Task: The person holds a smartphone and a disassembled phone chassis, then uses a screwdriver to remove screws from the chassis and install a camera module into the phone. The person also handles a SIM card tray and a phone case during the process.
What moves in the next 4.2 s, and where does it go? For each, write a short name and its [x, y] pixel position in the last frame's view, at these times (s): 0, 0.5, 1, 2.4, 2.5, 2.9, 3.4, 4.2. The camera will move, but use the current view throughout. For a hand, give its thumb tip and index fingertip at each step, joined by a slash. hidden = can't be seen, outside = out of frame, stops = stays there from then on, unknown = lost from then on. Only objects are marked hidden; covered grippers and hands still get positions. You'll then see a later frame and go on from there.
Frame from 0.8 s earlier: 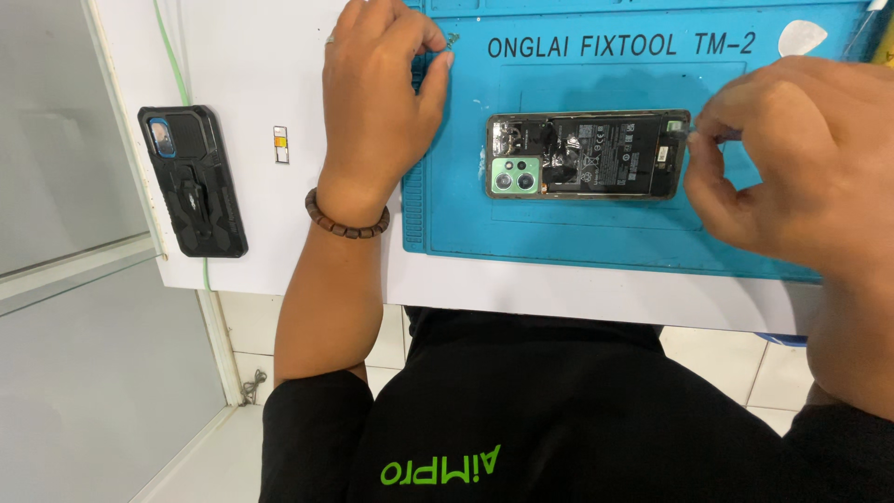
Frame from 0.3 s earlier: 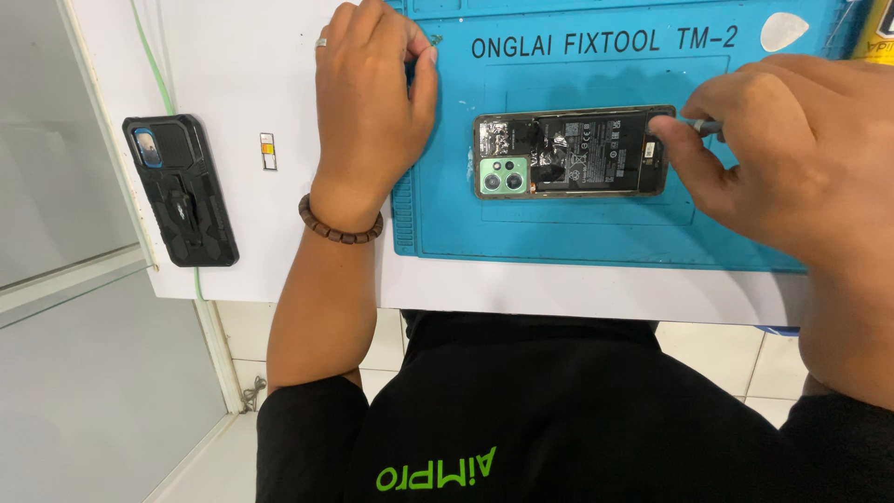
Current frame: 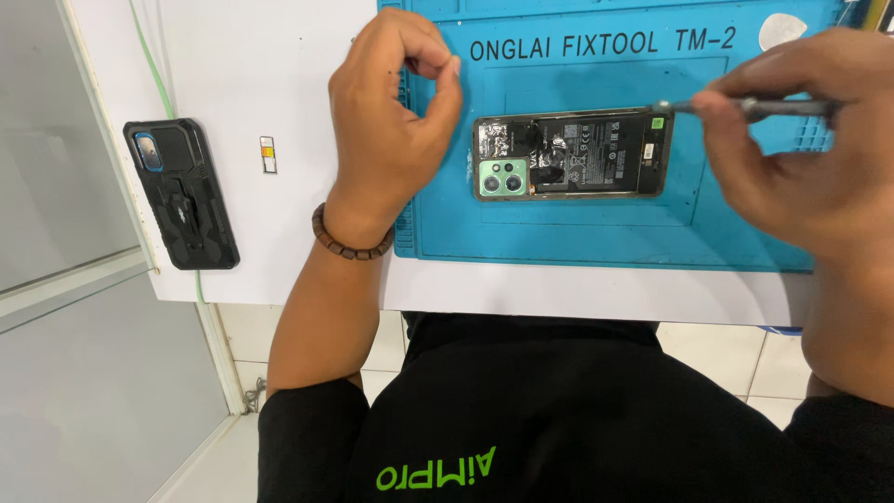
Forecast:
silver precision screwdriver: [751, 108] [741, 98] [719, 138] [769, 91] [763, 85] [750, 85] [732, 105] [726, 108]
left hand: [447, 62]/[439, 70] [518, 106]/[525, 80] [541, 133]/[540, 67] [550, 128]/[551, 83] [541, 117]/[544, 83] [543, 116]/[547, 87] [493, 75]/[499, 60] [436, 54]/[421, 60]
right hand: [702, 100]/[742, 84] [691, 96]/[783, 62] [673, 142]/[768, 112] [720, 94]/[776, 54] [717, 81]/[749, 65] [708, 78]/[729, 81] [682, 122]/[712, 82] [691, 114]/[706, 82]

